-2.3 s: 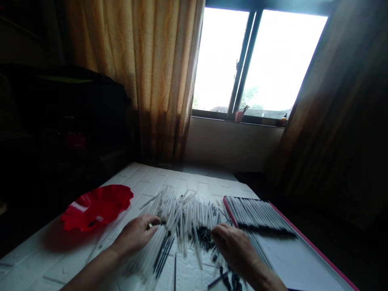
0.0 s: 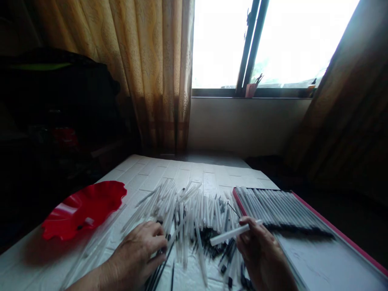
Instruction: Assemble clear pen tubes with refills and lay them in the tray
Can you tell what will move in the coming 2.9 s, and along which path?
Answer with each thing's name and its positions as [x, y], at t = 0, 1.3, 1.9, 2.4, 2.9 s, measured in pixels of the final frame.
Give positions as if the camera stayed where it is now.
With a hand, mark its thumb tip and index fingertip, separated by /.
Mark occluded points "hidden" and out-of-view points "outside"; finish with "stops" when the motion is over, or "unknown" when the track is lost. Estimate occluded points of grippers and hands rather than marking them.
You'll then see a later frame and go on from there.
clear pen tube: [235, 233] [217, 240] [208, 241] [216, 227] [212, 229]
thin black pen refill: [162, 260] [178, 256] [200, 243] hidden hidden
left hand: [160, 255]/[164, 259] [150, 268]/[166, 262] [185, 232]/[187, 231] [158, 212]/[162, 213] [160, 225]/[165, 226]
right hand: [248, 221]/[241, 223] [228, 226]/[221, 230] [220, 233]/[211, 235] [229, 227]/[227, 224] [224, 228]/[224, 226]

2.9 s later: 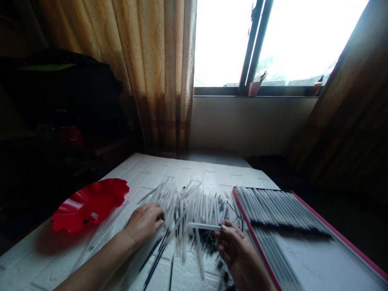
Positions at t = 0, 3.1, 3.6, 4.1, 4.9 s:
clear pen tube: [210, 227] [184, 236] stops
small black pen tip: [162, 217] [167, 226] [166, 224] stops

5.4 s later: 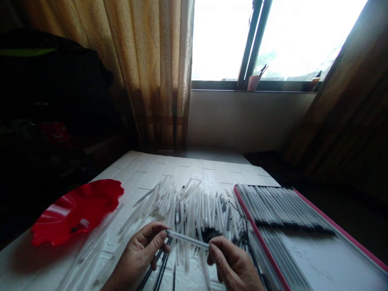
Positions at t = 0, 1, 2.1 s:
clear pen tube: [189, 240] [199, 245] [206, 251]
small black pen tip: [167, 232] [175, 243] hidden
left hand: [167, 233]/[167, 232] [174, 247]/[174, 244] [182, 276]/[183, 277]
right hand: [211, 245]/[209, 262] [222, 234]/[225, 262] [216, 242]/[211, 242]

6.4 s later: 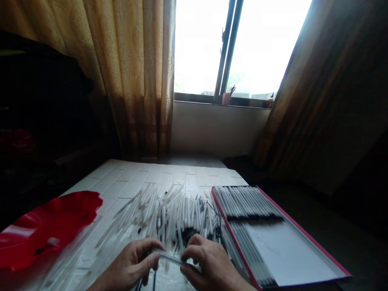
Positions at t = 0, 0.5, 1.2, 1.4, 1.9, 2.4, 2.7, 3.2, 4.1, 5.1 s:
clear pen tube: [173, 259] [248, 236] [260, 246] [258, 249] stops
clear pen tube: hidden hidden hidden hidden hidden hidden hidden [184, 229] [183, 244] [168, 272]
thin black pen refill: hidden hidden hidden hidden hidden hidden hidden [143, 267] [160, 251] hidden
left hand: [162, 253]/[163, 257] [159, 254]/[164, 251] [163, 258]/[165, 257] [160, 253]/[163, 251] [136, 222]/[139, 219] [133, 222]/[138, 219] [137, 226]/[142, 224] [147, 267]/[138, 273] [154, 255]/[156, 267] [148, 259]/[158, 241]
right hand: [185, 271]/[180, 265] [243, 231]/[238, 231] [267, 247]/[259, 242] [262, 245]/[258, 243] [251, 231]/[248, 234] [168, 234]/[162, 233] [161, 233]/[159, 236] [186, 232]/[184, 233] [190, 243]/[181, 240] [173, 274]/[165, 273]

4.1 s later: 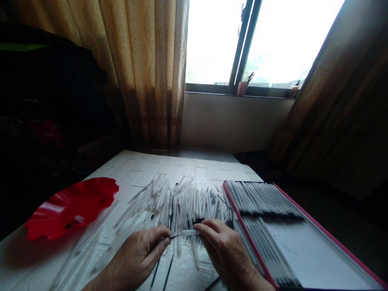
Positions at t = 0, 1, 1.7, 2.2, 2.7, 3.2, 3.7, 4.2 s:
clear pen tube: [195, 233] [180, 257] [193, 240] [191, 234] [184, 239] [184, 238] [186, 237] [187, 240]
left hand: [168, 240]/[169, 251] [163, 243]/[172, 227] [152, 218]/[155, 217] [161, 232]/[168, 232] [168, 227]/[170, 228] [170, 231]/[172, 229] [168, 231]/[177, 226] [170, 232]/[175, 230]
right hand: [202, 232]/[193, 229] [185, 259]/[177, 258] [194, 242]/[189, 241] [196, 239]/[187, 233] [193, 249]/[181, 244] [193, 250]/[180, 241] [195, 245]/[183, 236] [194, 246]/[187, 243]

